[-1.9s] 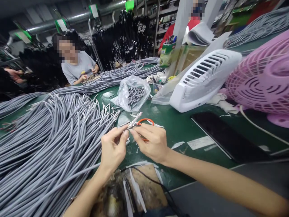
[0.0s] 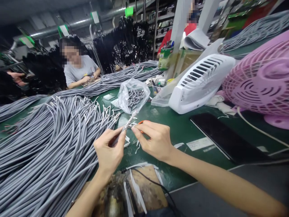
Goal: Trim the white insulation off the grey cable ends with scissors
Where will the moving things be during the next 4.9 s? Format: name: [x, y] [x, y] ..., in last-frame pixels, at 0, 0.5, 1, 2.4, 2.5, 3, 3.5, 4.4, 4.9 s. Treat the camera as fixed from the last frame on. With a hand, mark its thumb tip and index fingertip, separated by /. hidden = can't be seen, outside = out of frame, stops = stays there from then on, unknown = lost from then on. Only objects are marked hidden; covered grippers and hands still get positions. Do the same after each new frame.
left hand: [125, 132]/[126, 129] [126, 132]/[127, 130] [126, 134]/[128, 130] [124, 133]/[127, 131] [124, 133]/[126, 129] [124, 134]/[126, 126] [123, 128]/[124, 122] [122, 131]/[124, 129] [126, 132]/[128, 130]
right hand: [134, 128]/[133, 131] [131, 129]/[133, 140] [131, 128]/[131, 136] [129, 134]/[131, 142] [129, 131]/[133, 141] [128, 127]/[132, 138] [132, 129]/[128, 132] [132, 125]/[135, 135] [129, 128]/[134, 139]

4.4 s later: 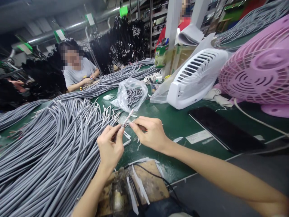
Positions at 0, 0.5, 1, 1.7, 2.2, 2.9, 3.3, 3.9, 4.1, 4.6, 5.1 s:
short grey cable piece: [125, 122] [128, 124] [115, 120] [128, 127] [126, 126] [122, 124] [120, 125] [124, 126] [127, 126] [125, 123] [121, 129]
thin dark metal pick: hidden hidden hidden hidden hidden [128, 123] [130, 126] [136, 128] [137, 128] [140, 119] [138, 120]
left hand: [122, 128]/[124, 126] [126, 130]/[128, 128] [117, 122]/[117, 125] [129, 130]/[127, 137] [127, 130]/[128, 131] [122, 127]/[122, 122] [121, 130]/[123, 125] [126, 129]/[125, 129] [126, 132]/[125, 130] [124, 129]/[124, 124] [116, 125]/[119, 131]
right hand: [131, 123]/[135, 132] [129, 125]/[134, 135] [125, 142]/[128, 148] [129, 128]/[131, 135] [128, 127]/[131, 136] [121, 133]/[124, 124] [124, 126]/[127, 130] [127, 127]/[128, 135] [129, 125]/[130, 134] [130, 122]/[131, 122] [130, 118]/[134, 127]

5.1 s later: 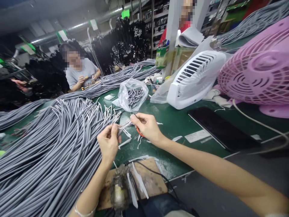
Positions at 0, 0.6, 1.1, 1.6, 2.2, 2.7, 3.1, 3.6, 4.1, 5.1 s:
short grey cable piece: [122, 127] [126, 126] [128, 126] [127, 125] [122, 127] [129, 126] [125, 124] [128, 125] [124, 123] [126, 125]
thin dark metal pick: [138, 118] [136, 121] [136, 124] [151, 105] [146, 113] [137, 130] [149, 106] [138, 123] [138, 119] hidden
left hand: [117, 123]/[120, 129] [120, 126]/[121, 124] [129, 130]/[125, 127] [130, 129]/[125, 126] [122, 122]/[122, 130] [131, 130]/[129, 127] [128, 128]/[126, 128] [130, 129]/[127, 128] [127, 128]/[118, 130] [124, 129]/[126, 126]
right hand: [130, 116]/[134, 125] [123, 128]/[127, 117] [127, 124]/[129, 126] [142, 104]/[144, 105] [137, 112]/[137, 118] [132, 125]/[132, 132] [141, 104]/[140, 104] [127, 124]/[131, 128] [132, 120]/[133, 120] [130, 123]/[132, 125]

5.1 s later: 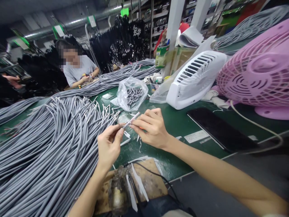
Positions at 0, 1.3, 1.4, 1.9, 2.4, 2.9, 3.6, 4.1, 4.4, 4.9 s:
short grey cable piece: [126, 125] [110, 120] [111, 122] [126, 124] [115, 122] [125, 127] [120, 131] [123, 125] stops
thin dark metal pick: hidden hidden hidden hidden [133, 115] [141, 124] [136, 120] hidden hidden hidden
left hand: [124, 129]/[126, 126] [114, 123]/[113, 121] [112, 122]/[111, 119] [127, 128]/[123, 123] [114, 122]/[118, 123] [120, 124]/[121, 130] [108, 123]/[106, 128] [124, 128]/[123, 130] [120, 130]/[121, 132] [120, 130]/[123, 125]
right hand: [131, 123]/[132, 125] [130, 155]/[133, 158] [125, 146]/[131, 147] [128, 126]/[126, 128] [131, 117]/[130, 121] [122, 130]/[127, 129] [128, 122]/[129, 124] [136, 114]/[135, 114] [129, 126]/[126, 130] [127, 125]/[133, 123]

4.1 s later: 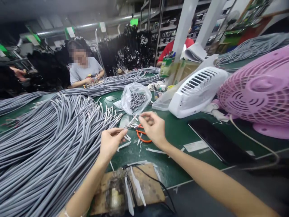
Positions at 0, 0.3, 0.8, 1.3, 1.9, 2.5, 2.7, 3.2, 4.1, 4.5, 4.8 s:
short grey cable piece: [127, 127] [128, 128] [127, 128] [130, 128] [130, 128] [130, 130] [130, 131] [132, 127] [133, 130] [131, 133] [125, 128]
thin dark metal pick: hidden hidden hidden hidden hidden hidden hidden hidden [144, 125] [142, 129] [140, 132]
left hand: [128, 130]/[127, 132] [124, 131]/[125, 134] [125, 131]/[127, 127] [126, 132]/[129, 128] [127, 132]/[129, 129] [127, 133]/[127, 132] [128, 133]/[130, 132] [125, 134]/[134, 132] [134, 136]/[125, 134] [136, 135]/[134, 129] [126, 128]/[127, 132]
right hand: [140, 117]/[139, 118] [133, 128]/[130, 132] [131, 127]/[137, 126] [134, 127]/[137, 130] [133, 123]/[138, 128] [134, 126]/[138, 130] [134, 126]/[137, 130] [132, 125]/[136, 129] [129, 132]/[132, 125] [126, 138]/[129, 138] [124, 140]/[127, 140]

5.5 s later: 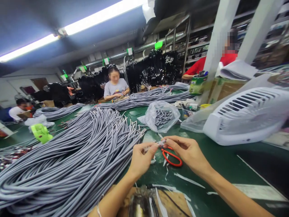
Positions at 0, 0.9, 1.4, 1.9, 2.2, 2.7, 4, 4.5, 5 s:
short grey cable piece: [160, 143] [161, 153] [161, 149] [156, 142] [158, 143] [155, 143] [159, 151] [158, 147] [155, 146]
thin dark metal pick: [168, 146] [167, 141] [170, 139] [174, 150] [173, 154] [176, 151] [166, 145] [166, 141] [168, 149]
left hand: [157, 143]/[160, 147] [160, 153]/[165, 154] [157, 151]/[162, 150] [153, 145]/[156, 143] [155, 146]/[158, 143] [156, 146]/[158, 144] [158, 155]/[161, 154] [152, 147]/[158, 147] [154, 145]/[158, 145]
right hand: [165, 138]/[162, 143] [160, 140]/[166, 153] [163, 138]/[168, 153] [166, 143]/[170, 156] [164, 148]/[174, 162] [168, 144]/[166, 155] [158, 143]/[171, 158] [160, 144]/[164, 154] [156, 148]/[160, 155]

